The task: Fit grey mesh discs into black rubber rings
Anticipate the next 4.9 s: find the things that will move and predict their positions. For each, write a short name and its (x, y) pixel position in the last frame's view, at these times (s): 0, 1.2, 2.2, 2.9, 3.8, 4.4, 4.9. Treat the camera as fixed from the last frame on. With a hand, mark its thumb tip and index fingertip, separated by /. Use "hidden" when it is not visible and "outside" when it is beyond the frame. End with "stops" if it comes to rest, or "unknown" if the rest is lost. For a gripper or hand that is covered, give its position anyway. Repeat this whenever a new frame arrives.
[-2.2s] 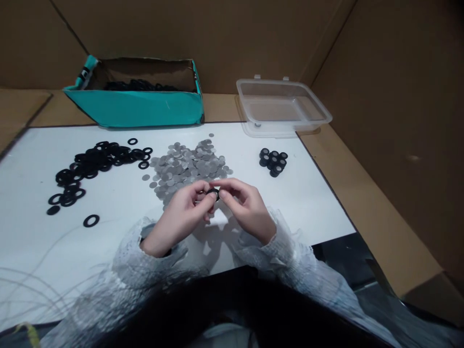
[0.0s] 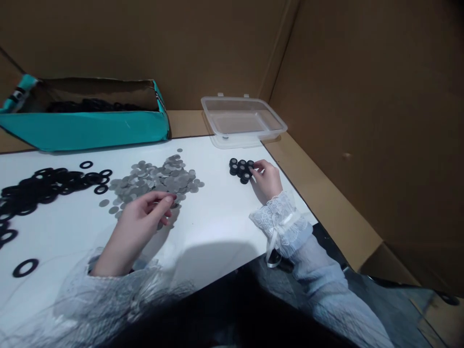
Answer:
black rubber ring: hidden outside (168, 201) (177, 208) (180, 209) (175, 210) (179, 211)
left hand: (177, 199)/(176, 200) (19, 218)/(17, 220) (164, 202)/(171, 197) (174, 212)/(173, 219) (175, 214)/(175, 216) (169, 209)/(170, 213) (174, 214)/(174, 215)
right hand: (252, 170)/(252, 168) (177, 204)/(178, 208) (177, 206)/(182, 204) (176, 214)/(180, 217) (178, 215)/(183, 216) (168, 219)/(178, 216) (176, 217)/(181, 216)

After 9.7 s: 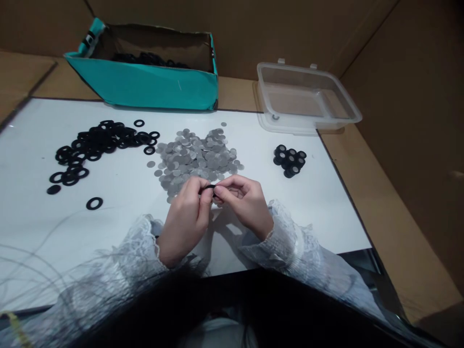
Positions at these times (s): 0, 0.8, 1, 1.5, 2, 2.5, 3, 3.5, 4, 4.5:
black rubber ring: (211, 188) (210, 189) (207, 187) (208, 188) (208, 187) (208, 187) (212, 185) (220, 189) (220, 191) (215, 185)

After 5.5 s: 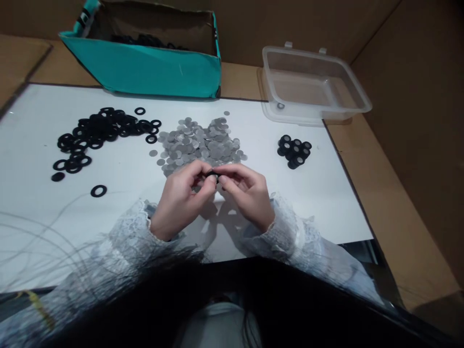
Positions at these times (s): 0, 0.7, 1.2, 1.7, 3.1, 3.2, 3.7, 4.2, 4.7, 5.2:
black rubber ring: (213, 176) (217, 177) (224, 180) (223, 180) (228, 192) (229, 192) (229, 194) (269, 165) (281, 161) (281, 161)
grey mesh disc: (215, 176) (217, 177) (224, 181) (223, 182) (228, 192) (228, 192) (228, 194) (269, 165) (273, 164) (277, 162)
left hand: (213, 178)/(212, 182) (221, 177)/(218, 186) (228, 182)/(222, 188) (226, 182)/(220, 187) (230, 192)/(228, 196) (230, 193)/(230, 194) (232, 194)/(230, 198) (225, 175)/(223, 178) (211, 166)/(211, 171) (111, 134)/(110, 136)
right hand: (220, 177)/(214, 173) (217, 184)/(219, 169) (224, 184)/(224, 175) (225, 185)/(221, 177) (231, 187)/(221, 188) (231, 187)/(220, 190) (233, 188)/(226, 184) (267, 171)/(265, 165) (283, 163)/(279, 167) (267, 166)/(264, 168)

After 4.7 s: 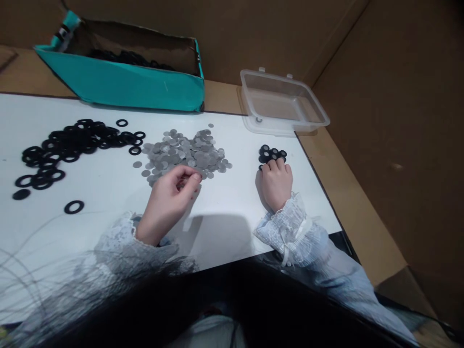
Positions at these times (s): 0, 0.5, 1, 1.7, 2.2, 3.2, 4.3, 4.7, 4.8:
black rubber ring: hidden hidden (62, 138) (203, 183) stops
grey mesh disc: hidden hidden hidden hidden (136, 166) (198, 190) stops
left hand: (199, 175)/(199, 180) (93, 148)/(91, 150) (81, 138)/(70, 134) (182, 178)/(181, 171) (138, 170)/(134, 169) (201, 188)/(197, 184) (205, 190)/(198, 192) (201, 187)/(199, 188) (199, 187)/(197, 187)
right hand: (264, 170)/(262, 174) (251, 173)/(248, 175) (209, 191)/(207, 195) (202, 181)/(208, 185) (200, 184)/(206, 188) (200, 187)/(200, 188) (195, 193)/(204, 194) (201, 190)/(206, 191) (203, 189)/(206, 190)

